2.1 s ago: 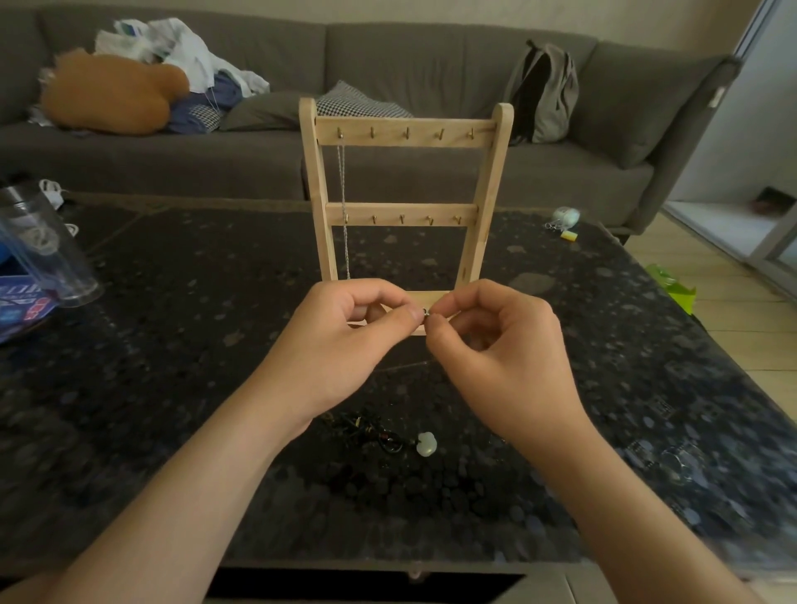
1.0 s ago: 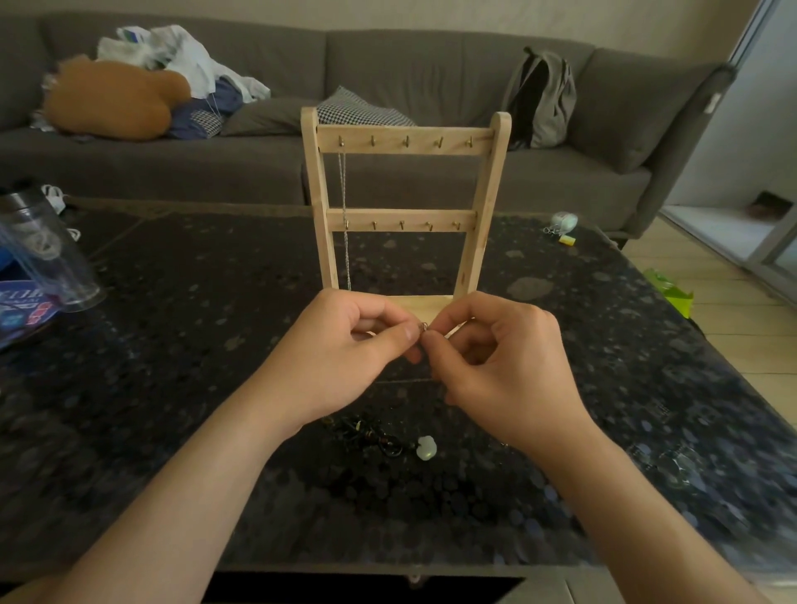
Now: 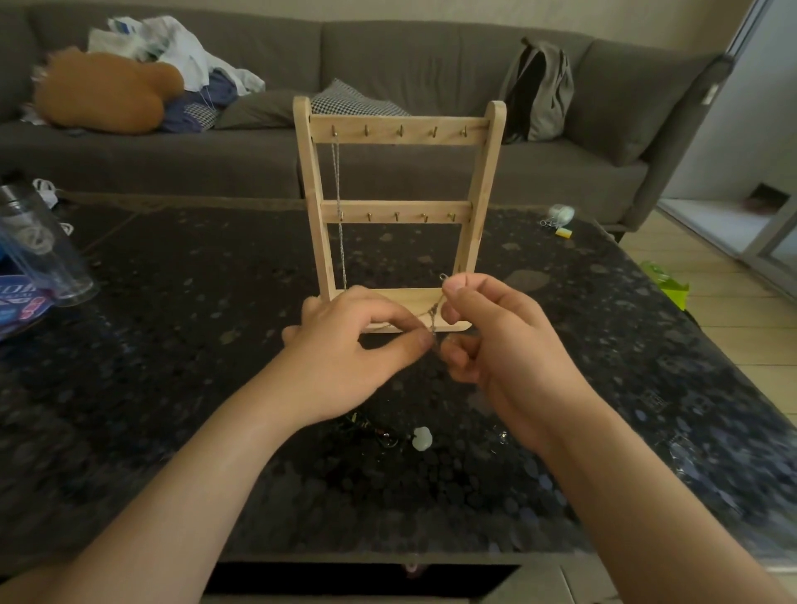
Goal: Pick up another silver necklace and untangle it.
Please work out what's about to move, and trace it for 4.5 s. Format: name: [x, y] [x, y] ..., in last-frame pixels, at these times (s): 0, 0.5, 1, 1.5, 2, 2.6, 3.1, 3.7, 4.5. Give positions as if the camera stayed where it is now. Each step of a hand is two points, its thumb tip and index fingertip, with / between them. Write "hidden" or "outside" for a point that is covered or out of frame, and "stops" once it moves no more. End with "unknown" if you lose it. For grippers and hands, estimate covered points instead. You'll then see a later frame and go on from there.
thin silver necklace with pendant: [435, 321] [423, 320] [418, 321] [415, 351] [413, 355] [416, 331] [415, 315] [419, 325] [426, 324]
left hand: [435, 327]/[438, 332] [417, 302]/[428, 302] [419, 296]/[423, 310] [424, 330]/[422, 338] [418, 330]/[418, 337] [412, 330]/[412, 337] [408, 307]/[412, 311] [415, 319]/[417, 323] [418, 323]/[424, 332]
right hand: [447, 291]/[440, 300] [454, 296]/[444, 316] [450, 321]/[461, 307] [421, 347]/[450, 308] [420, 345]/[442, 306] [428, 328]/[439, 319] [433, 312]/[436, 289] [428, 321]/[447, 293] [435, 312]/[455, 290]

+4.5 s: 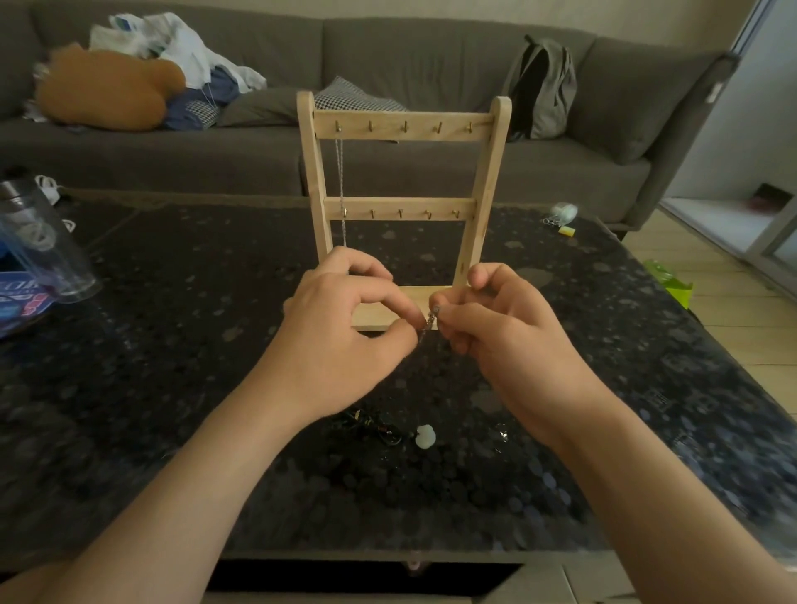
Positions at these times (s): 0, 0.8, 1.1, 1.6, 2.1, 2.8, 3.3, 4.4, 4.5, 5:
thin silver necklace with pendant: [431, 321] [426, 340] [426, 352] [435, 344] [437, 337] [430, 338] [433, 326] [428, 325] [426, 331] [416, 323]
left hand: [423, 320]/[429, 329] [423, 317]/[428, 327] [420, 327]/[424, 333] [401, 323]/[413, 319] [425, 344]/[434, 347] [397, 308]/[401, 313] [431, 317]/[435, 313] [422, 308]/[438, 340] [420, 304]/[438, 329] [414, 304]/[427, 321]
right hand: [440, 309]/[460, 287] [437, 316]/[457, 292] [435, 330]/[448, 309] [438, 316]/[458, 298] [457, 313]/[476, 291] [446, 317]/[467, 292] [442, 318]/[461, 296] [444, 321]/[440, 316] [447, 319]/[433, 314] [409, 332]/[421, 338]

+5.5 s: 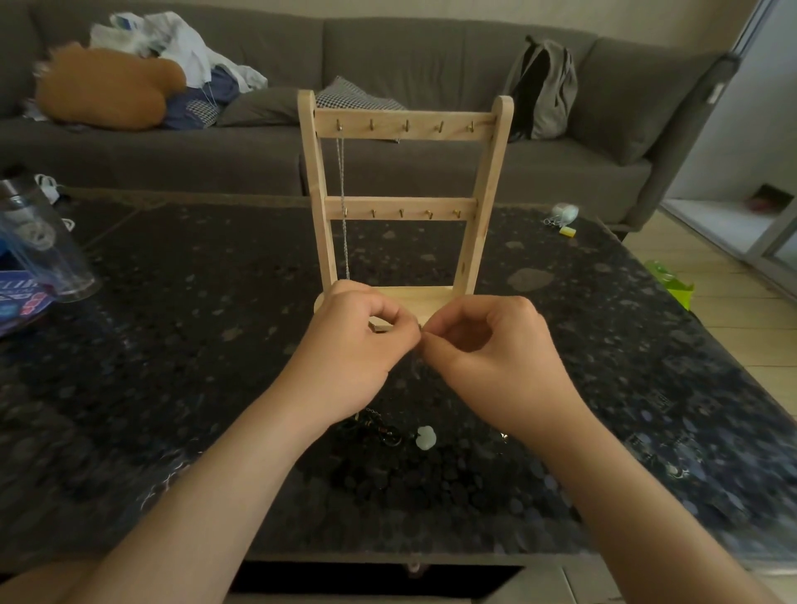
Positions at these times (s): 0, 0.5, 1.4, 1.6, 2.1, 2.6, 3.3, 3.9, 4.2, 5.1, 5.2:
thin silver necklace with pendant: [421, 330] [414, 325] [415, 331] [414, 351] [405, 357] [413, 326] [398, 283] [399, 308] stops
left hand: [416, 319]/[420, 329] [406, 310]/[411, 333] [414, 316]/[415, 347] [416, 321]/[415, 350] [399, 329]/[399, 325] [410, 330]/[416, 335] [387, 278]/[394, 280] [382, 284]/[400, 258] [391, 301]/[404, 261] [395, 297]/[406, 261] [389, 293]/[402, 259]
right hand: [424, 338]/[427, 345] [434, 321]/[425, 329] [431, 317]/[425, 351] [427, 324]/[421, 368] [421, 327]/[419, 354] [461, 294]/[443, 305] [450, 288]/[455, 269] [415, 315]/[408, 330] [415, 318]/[409, 322] [416, 333]/[427, 332] [432, 336]/[430, 328]

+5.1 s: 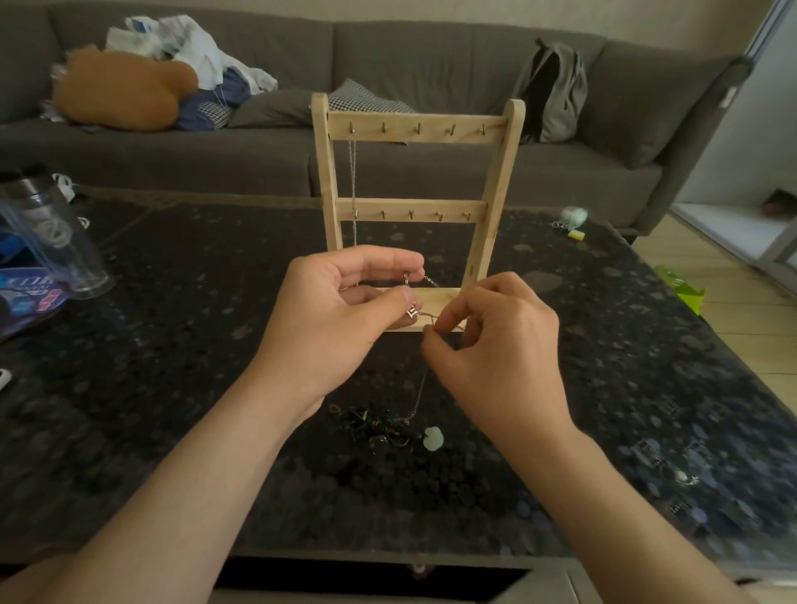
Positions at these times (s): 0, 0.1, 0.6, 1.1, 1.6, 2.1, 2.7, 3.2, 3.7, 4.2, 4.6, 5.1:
thin silver necklace with pendant: [415, 313] [413, 309] [423, 318] [427, 321] [402, 327] [393, 311] [405, 310] [414, 300] [411, 309] [419, 317] [415, 355] [394, 391]
left hand: [405, 298]/[417, 263] [400, 294]/[413, 260] [394, 291]/[414, 267] [407, 292]/[403, 273] [392, 270]/[396, 265] [416, 288]/[388, 266] [393, 295]/[385, 274] [408, 275]/[380, 253] [416, 277]/[392, 266] [412, 285]/[403, 277] [403, 319]/[424, 335] [387, 381]/[380, 360]
right hand: [425, 334]/[437, 333] [441, 337]/[440, 329] [480, 304]/[460, 307] [473, 318]/[455, 312] [472, 315]/[449, 308] [430, 337]/[420, 337] [427, 315]/[415, 323] [430, 316]/[429, 352] [419, 320]/[410, 360] [430, 320]/[426, 331] [451, 358]/[434, 377] [514, 348]/[518, 401]

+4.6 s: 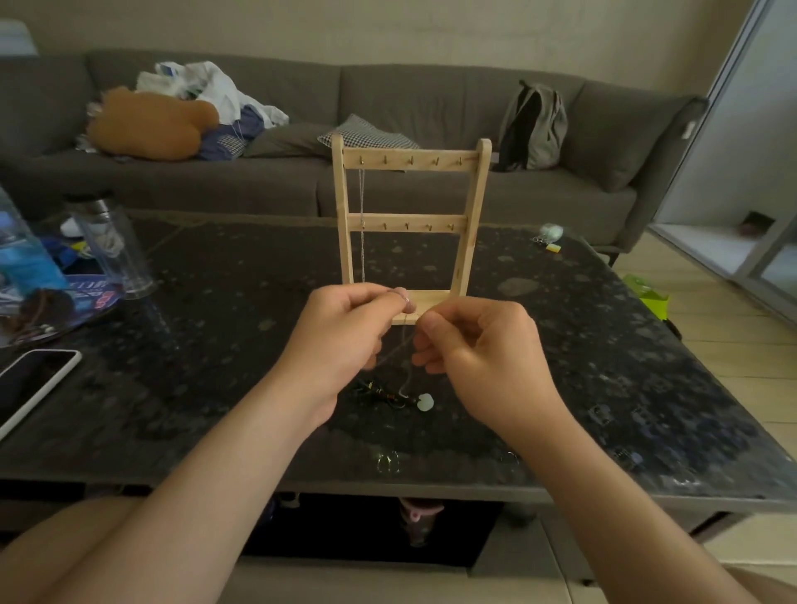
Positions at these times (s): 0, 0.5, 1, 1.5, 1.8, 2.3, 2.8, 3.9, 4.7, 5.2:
thin silver necklace with pendant: [407, 318] [393, 336] [382, 328] [389, 350] [396, 384] [417, 372] [401, 354] [401, 339] [403, 333] [399, 320]
left hand: [399, 293]/[414, 304] [388, 338]/[382, 320] [398, 369]/[380, 334] [407, 367]/[373, 339] [431, 397]/[410, 345] [437, 410]/[437, 335] [431, 385]/[436, 308] [426, 363]/[382, 330] [422, 367]/[402, 329] [396, 351]/[403, 318]
right hand: [433, 319]/[421, 332] [470, 302]/[469, 329] [456, 292]/[433, 287] [481, 304]/[458, 326] [459, 421]/[485, 431] [424, 365]/[403, 374] [412, 368]/[385, 368] [424, 342]/[421, 327] [424, 343]/[408, 339] [425, 333]/[420, 333]

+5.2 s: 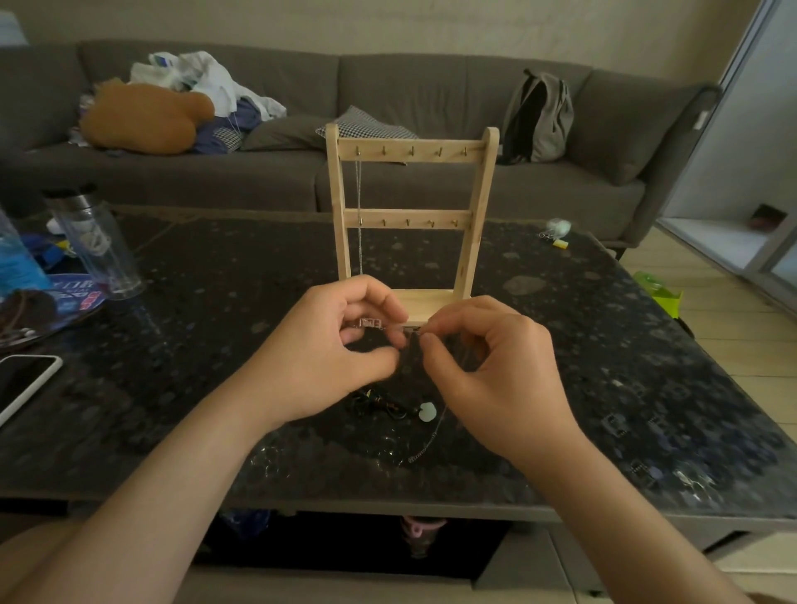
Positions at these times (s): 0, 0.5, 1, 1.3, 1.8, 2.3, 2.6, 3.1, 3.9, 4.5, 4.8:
thin silver necklace with pendant: [398, 328] [410, 326] [415, 324] [415, 334] [413, 331] [414, 346] [413, 350] [414, 331] [412, 295] [418, 297] [418, 298]
left hand: [396, 361]/[403, 325] [406, 327]/[413, 331] [403, 325]/[418, 331] [406, 333]/[423, 333] [398, 321]/[408, 324] [404, 326]/[409, 324] [406, 330]/[415, 321] [407, 315]/[413, 304] [413, 290]/[413, 284] [414, 289]/[420, 285] [412, 292]/[421, 284]
right hand: [427, 341]/[422, 342] [431, 339]/[426, 326] [420, 333]/[425, 327] [413, 346]/[420, 341] [435, 346]/[435, 330] [422, 342]/[413, 348] [432, 346]/[446, 331] [428, 316]/[456, 292] [433, 283]/[439, 281] [426, 290]/[450, 263] [428, 288]/[459, 257]

